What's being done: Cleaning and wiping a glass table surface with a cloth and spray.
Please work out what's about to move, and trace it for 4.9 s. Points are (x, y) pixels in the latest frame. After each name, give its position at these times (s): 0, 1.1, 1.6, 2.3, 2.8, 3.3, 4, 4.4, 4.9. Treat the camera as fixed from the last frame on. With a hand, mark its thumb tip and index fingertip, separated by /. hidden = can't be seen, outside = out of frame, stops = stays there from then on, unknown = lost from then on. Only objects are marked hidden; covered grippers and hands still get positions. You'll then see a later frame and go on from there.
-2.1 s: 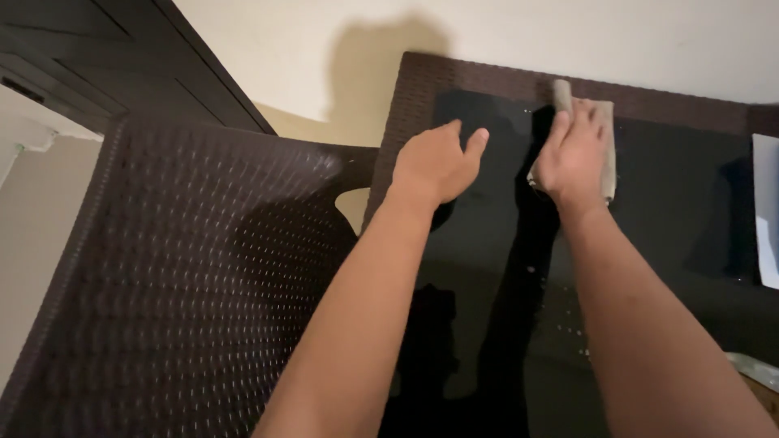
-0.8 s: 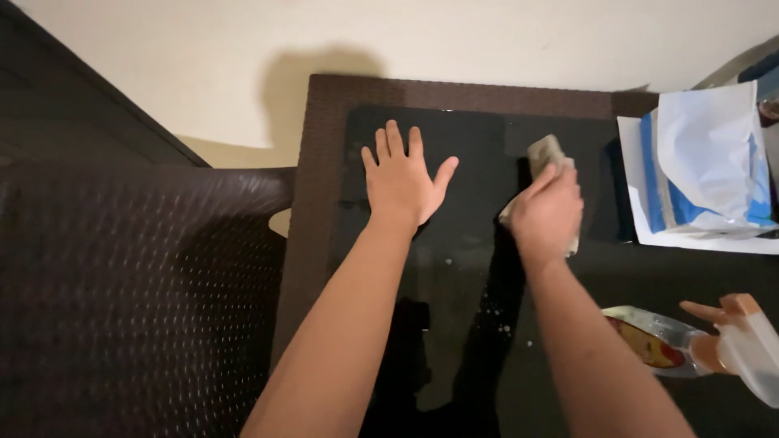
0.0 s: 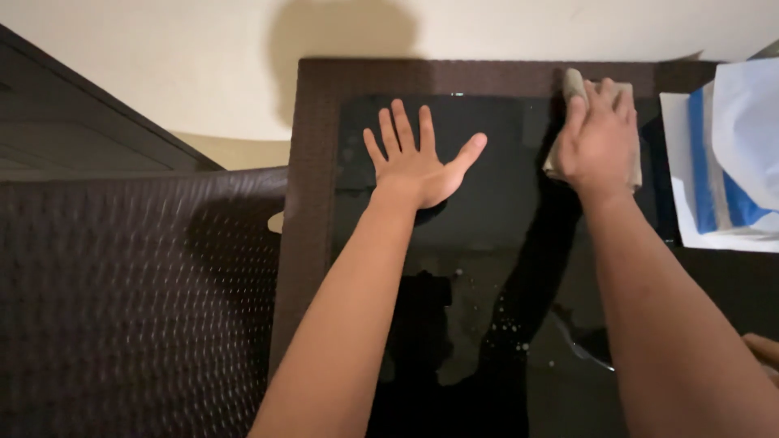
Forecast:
beige cleaning cloth: (595, 134) (446, 197) (491, 249) (498, 320) (446, 371) (393, 409) (531, 415) outside outside
left hand: (481, 146)/(419, 109) (444, 178)/(413, 129) (490, 233)/(470, 175) (487, 316)/(473, 254) (426, 368)/(412, 306) (374, 403)/(351, 338) (520, 406)/(487, 341) (587, 437)/(553, 365) outside/(422, 397)
right hand: (574, 97)/(582, 77) (390, 212)/(405, 152) (429, 259)/(455, 194) (432, 331)/(463, 267) (380, 388)/(404, 320) outside/(342, 369) outside/(493, 371) outside/(554, 384) outside/(424, 420)

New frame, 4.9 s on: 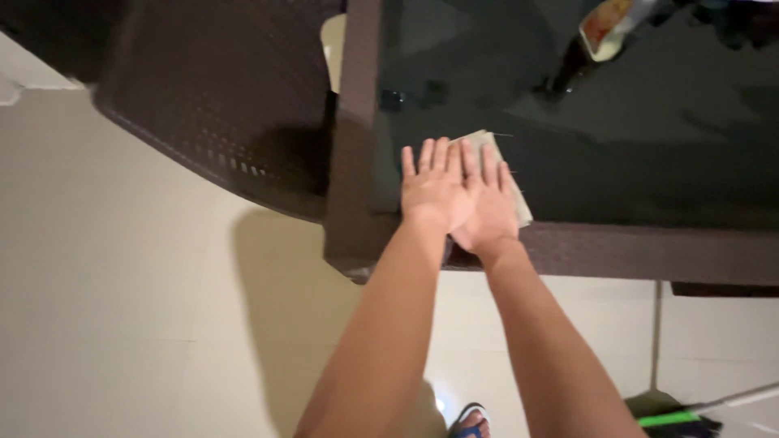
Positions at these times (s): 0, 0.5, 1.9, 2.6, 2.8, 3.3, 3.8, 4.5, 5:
beige cleaning cloth: (484, 183) (432, 180) (688, 166) (661, 151) (625, 152) (550, 154) (509, 148) (689, 155) (766, 159)
left hand: (472, 165)/(454, 139) (419, 169)/(394, 137) (678, 148)/(655, 110) (639, 106)/(590, 105) (603, 112)/(599, 125) (531, 107)/(526, 114) (508, 106)/(494, 97) (675, 82)/(679, 101) (668, 67)/(659, 85)
right hand: (441, 201)/(455, 147) (390, 198)/(396, 144) (634, 172)/(666, 119) (717, 129)/(672, 118) (690, 128)/(642, 121) (579, 148)/(572, 131) (558, 128)/(549, 133) (734, 117)/(684, 114) (773, 144)/(766, 132)

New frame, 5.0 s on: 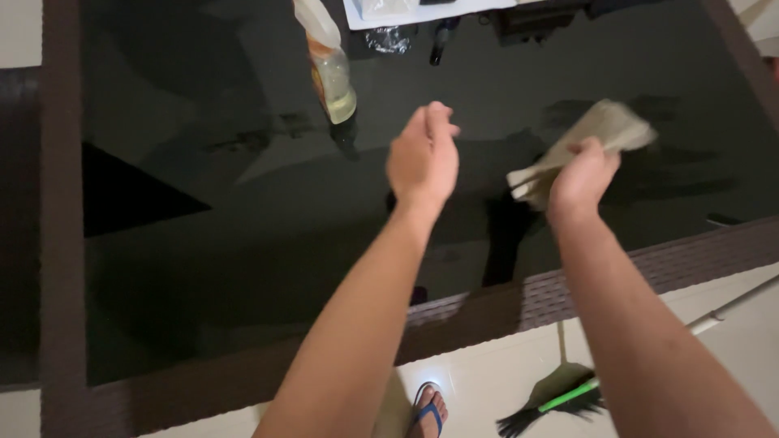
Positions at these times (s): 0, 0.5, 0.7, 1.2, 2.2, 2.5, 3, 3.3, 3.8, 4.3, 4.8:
beige cleaning cloth: (582, 151) (534, 155) (524, 150) (375, 188) (549, 189) (457, 207) (303, 241) (285, 216) (305, 148) (311, 97) (333, 71)
left hand: (441, 103)/(451, 114) (410, 156)/(393, 126) (421, 166)/(401, 134) (322, 154)/(316, 150) (406, 161)/(399, 159) (343, 167)/(339, 164) (236, 212)/(231, 202) (216, 202)/(212, 191) (268, 149)/(255, 117) (281, 78)/(275, 61) (291, 34)/(268, 16)
right hand: (579, 139)/(578, 122) (494, 154)/(518, 108) (475, 134)/(504, 96) (333, 199)/(329, 149) (501, 174)/(525, 134) (409, 195)/(428, 151) (254, 258)/(248, 204) (248, 234)/(230, 185) (267, 163)/(270, 101) (271, 100)/(298, 45) (307, 47)/(344, 26)

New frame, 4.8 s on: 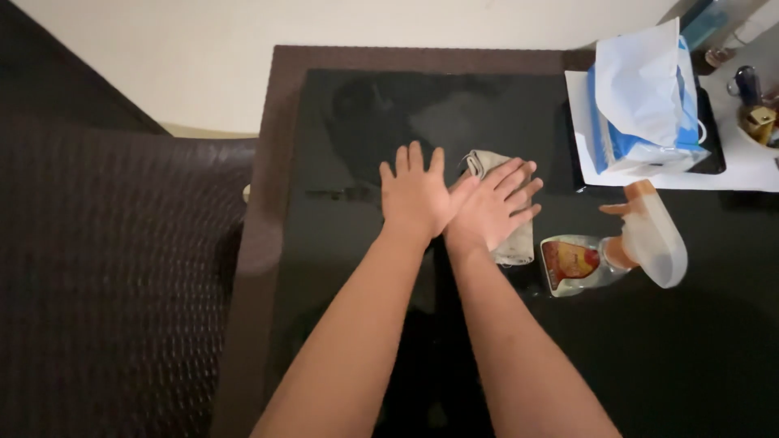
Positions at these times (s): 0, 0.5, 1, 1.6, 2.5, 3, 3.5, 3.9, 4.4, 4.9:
beige cleaning cloth: (499, 207) (528, 178) (537, 142) (552, 132) (406, 187) (474, 231) (381, 286) (467, 332) (709, 334) (612, 367)
left hand: (474, 177)/(436, 144) (507, 147)/(472, 119) (514, 119)/(485, 108) (423, 124)/(405, 103) (368, 165)/(355, 143) (382, 203)/(369, 182) (366, 250)/(352, 227) (451, 310)/(435, 279) (511, 357)/(488, 324) (447, 411)/(427, 373)
right hand: (469, 176)/(520, 160) (496, 153)/(547, 131) (504, 126)/(550, 95) (515, 113)/(558, 85) (371, 196)/(366, 146) (427, 215)/(457, 176) (325, 303)/(330, 249) (408, 343)/(412, 282) (745, 326)/(703, 312) (565, 357)/(599, 320)

